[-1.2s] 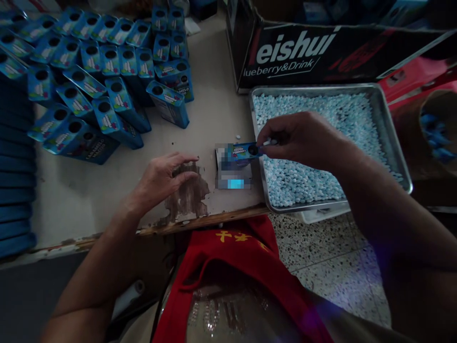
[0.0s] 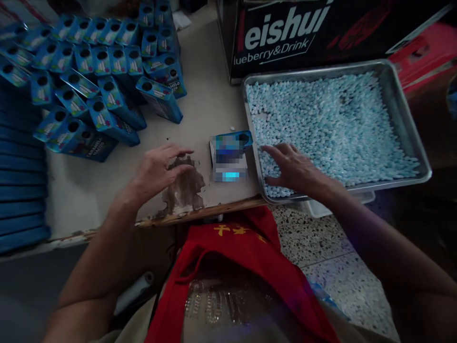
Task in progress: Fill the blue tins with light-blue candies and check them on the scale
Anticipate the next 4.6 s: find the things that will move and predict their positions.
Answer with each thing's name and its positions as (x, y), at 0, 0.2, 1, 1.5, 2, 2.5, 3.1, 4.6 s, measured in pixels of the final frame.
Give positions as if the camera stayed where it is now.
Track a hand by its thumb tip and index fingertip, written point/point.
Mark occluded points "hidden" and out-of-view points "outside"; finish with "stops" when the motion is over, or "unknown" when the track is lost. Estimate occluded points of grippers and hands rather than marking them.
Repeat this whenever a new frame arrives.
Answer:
pinch of light-blue candies: hidden (267, 154) (258, 131) (238, 138) hidden hidden hidden hidden
left hand: (192, 165)/(194, 153) (197, 165)/(201, 152) (185, 163)/(188, 153) (181, 161)/(183, 153) (195, 162)/(198, 151) (200, 154)/(201, 142) (202, 154)/(200, 143) (233, 164)/(237, 131)
right hand: (267, 174)/(260, 152) (268, 160)/(262, 152) (264, 136)/(251, 135) (244, 138)/(230, 140) (268, 166)/(264, 162) (277, 148)/(276, 148) (275, 149)/(267, 151) (161, 92)/(163, 94)

